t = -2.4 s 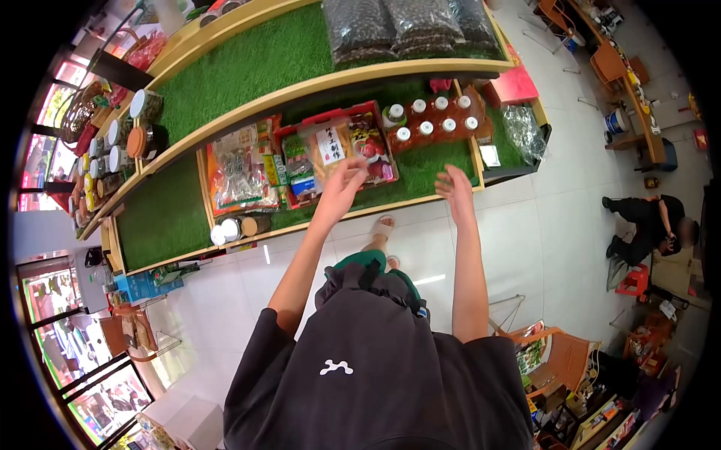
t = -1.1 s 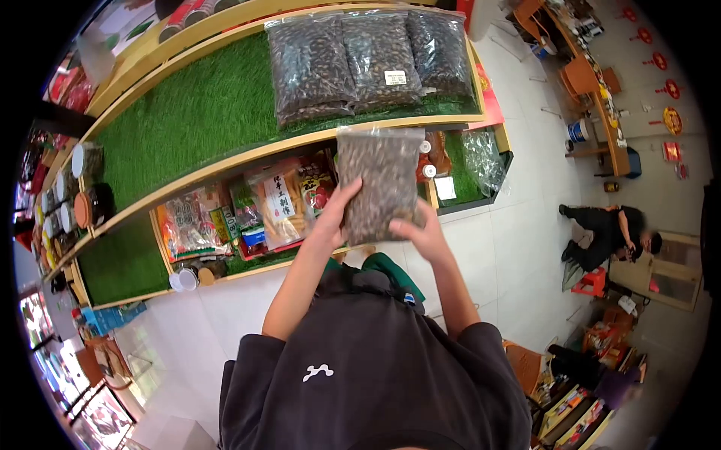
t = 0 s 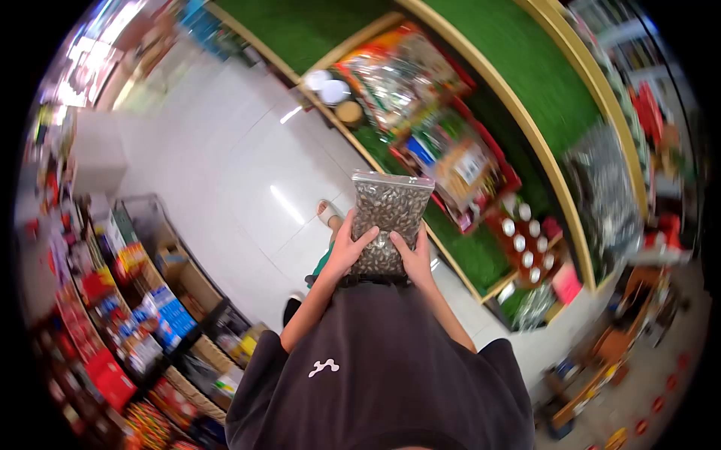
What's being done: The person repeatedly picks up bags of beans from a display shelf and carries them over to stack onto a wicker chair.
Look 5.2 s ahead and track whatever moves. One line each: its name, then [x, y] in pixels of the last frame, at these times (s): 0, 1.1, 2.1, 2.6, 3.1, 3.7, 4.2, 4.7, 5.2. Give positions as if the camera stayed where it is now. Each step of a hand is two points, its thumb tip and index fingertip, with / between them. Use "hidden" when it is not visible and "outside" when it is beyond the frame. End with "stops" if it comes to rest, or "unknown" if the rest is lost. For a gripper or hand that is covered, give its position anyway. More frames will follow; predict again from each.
clear zip bag of dark beans: [386, 225] [154, 129] [140, 79] [133, 66] [141, 41] [154, 34] stops
left hand: [377, 231]/[366, 209] [143, 140]/[142, 144] [130, 81]/[134, 83] [125, 68]/[127, 70] [132, 41]/[135, 41] [148, 32]/[150, 34] [142, 49]/[144, 51] [148, 44]/[153, 41] [152, 54]/[159, 51]
right hand: [394, 236]/[407, 214] [154, 129]/[158, 119] [135, 73]/[140, 71] [130, 59]/[134, 59] [140, 35]/[144, 32] [151, 29]/[158, 26] [152, 28]/[157, 28] [161, 33]/[166, 34] [150, 89]/[153, 92]

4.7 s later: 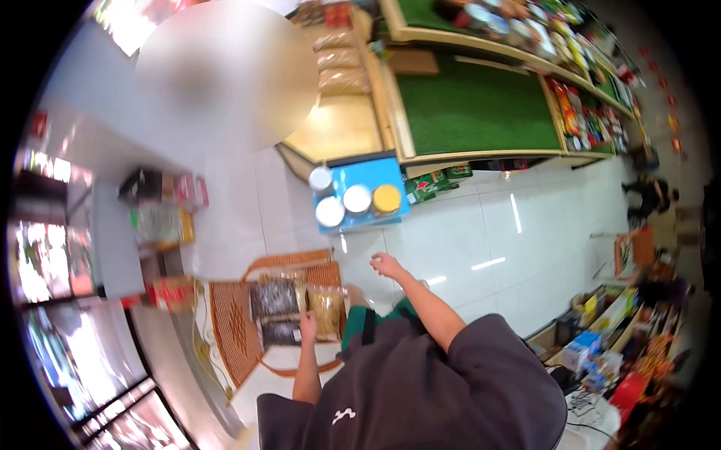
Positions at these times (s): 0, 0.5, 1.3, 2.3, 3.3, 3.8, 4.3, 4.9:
left hand: [312, 312]/[303, 304] [432, 280]/[430, 268] [460, 212]/[453, 215] [545, 176]/[538, 176] [588, 161]/[584, 161] [598, 158]/[595, 158] [626, 142]/[625, 140] [623, 97]/[618, 92]
right hand: [369, 262]/[371, 256] [479, 294]/[476, 295] [508, 308]/[503, 311] [568, 241]/[564, 243] [603, 216]/[599, 219] [611, 197]/[606, 200] [624, 170]/[620, 170] [630, 106]/[630, 103]

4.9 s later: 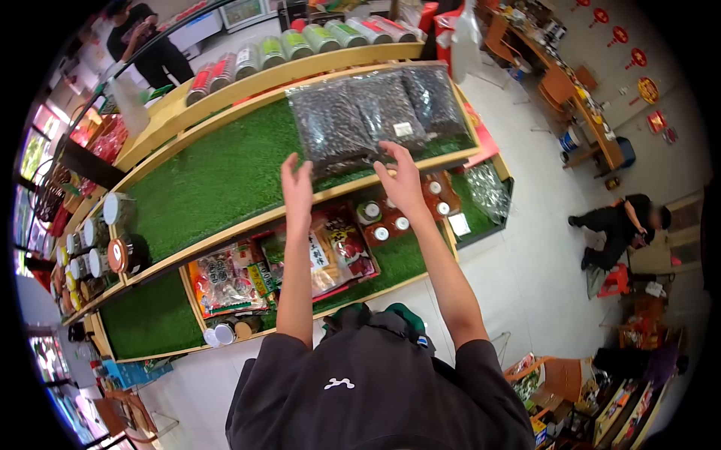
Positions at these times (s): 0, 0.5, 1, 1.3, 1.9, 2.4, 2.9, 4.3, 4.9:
clear zip bag of dark beans: [330, 121] [329, 126] [361, 161] [332, 192] [243, 375] [220, 434] [182, 427] [145, 443] [129, 429]
left hand: [307, 161]/[295, 155] [319, 139]/[317, 146] [368, 186]/[340, 168] [328, 233]/[306, 219] [257, 390]/[246, 379] [228, 444]/[223, 438] [180, 434]/[184, 430] [143, 447]/[148, 445] [127, 433]/[130, 431]
right hand: [379, 163]/[383, 145] [356, 140]/[364, 136] [394, 163]/[381, 148] [391, 218]/[363, 145] [258, 380]/[237, 352] [227, 437]/[211, 425] [181, 426]/[176, 420] [137, 442]/[140, 439] [122, 429]/[125, 426]

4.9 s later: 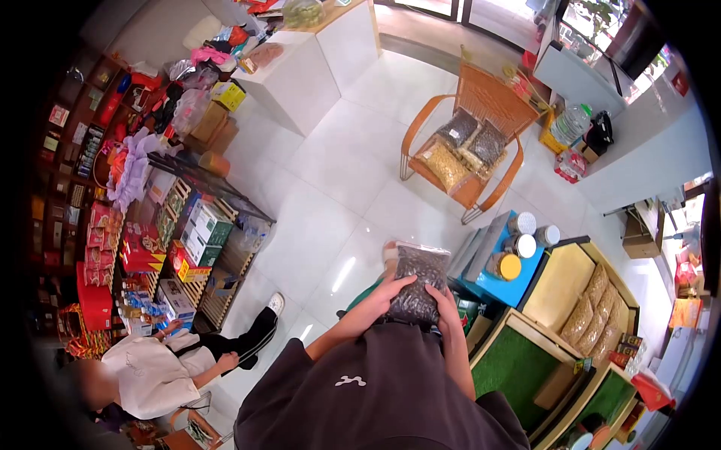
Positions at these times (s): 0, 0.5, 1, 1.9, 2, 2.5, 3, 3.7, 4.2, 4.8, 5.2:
clear zip bag of dark beans: [419, 282] [446, 188] [450, 151] [470, 135] stops
left hand: [414, 278]/[416, 271] [438, 178]/[438, 177] [447, 139]/[444, 137] [409, 141]/[405, 143] [391, 160]/[389, 163] [348, 285]/[356, 282] [362, 351]/[366, 346] [387, 380]/[393, 377] [379, 426]/[379, 421] outside/[355, 446] outside
right hand: [428, 287]/[430, 278] [451, 186]/[452, 183] [457, 149]/[463, 150] [480, 177]/[481, 177] [473, 172]/[474, 172] [379, 191]/[375, 184] [323, 261]/[322, 258] [309, 368]/[311, 364] [286, 401]/[287, 396] [276, 434]/[278, 429] outside/[266, 448]

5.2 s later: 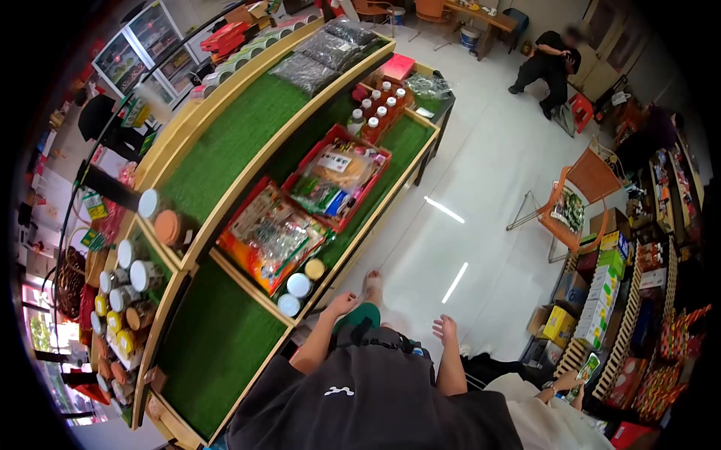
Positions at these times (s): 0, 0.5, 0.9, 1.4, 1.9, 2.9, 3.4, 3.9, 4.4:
clear zip bag of dark beans: [304, 73] [304, 73] [304, 73] [305, 72] [332, 78] [375, 337] [322, 412] [285, 441] outside
left hand: [357, 300]/[355, 295] [377, 149]/[377, 145] [305, 81]/[292, 85] [313, 68]/[304, 80] [340, 73]/[320, 86] [392, 339]/[383, 345] [329, 416]/[330, 421] [294, 447]/outside outside
right hand: [441, 315]/[441, 314] [461, 271]/[460, 275] [428, 171]/[428, 174] [411, 142]/[408, 144] [366, 81]/[353, 92] [379, 325]/[354, 332] [314, 405]/[300, 407] [277, 441]/[268, 440] outside

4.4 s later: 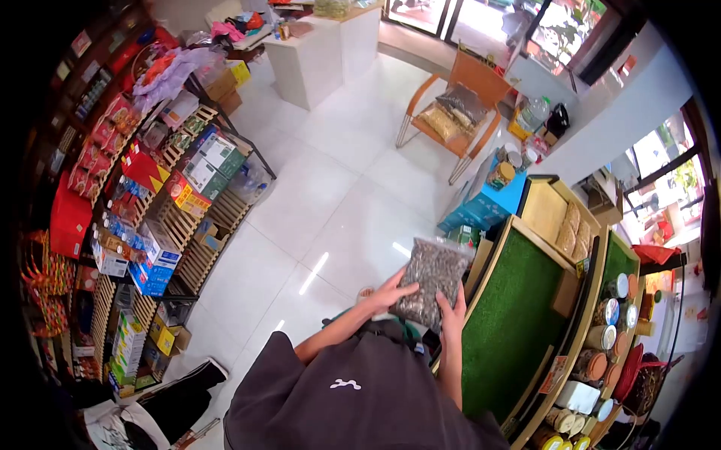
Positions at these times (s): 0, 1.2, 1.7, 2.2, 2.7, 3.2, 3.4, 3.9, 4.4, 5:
clear zip bag of dark beans: [431, 281] [471, 141] [475, 108] [473, 101] [464, 104] [465, 105] [465, 105] [465, 105] hidden hidden
left hand: [419, 285]/[417, 266] [470, 133]/[466, 131] [473, 99]/[471, 99] [472, 93]/[469, 92] [453, 91]/[450, 88] [412, 108]/[413, 108] [404, 97]/[402, 100] [442, 110]/[439, 112] [448, 218]/[445, 223] [454, 255]/[449, 254]
right hand: [439, 294]/[455, 276] [483, 142]/[485, 142] [484, 108]/[488, 109] [479, 102]/[481, 104] [473, 114]/[480, 118] [468, 118]/[469, 122] [463, 136]/[463, 143] [419, 170]/[415, 175] [341, 223]/[340, 225] [325, 260]/[322, 259]

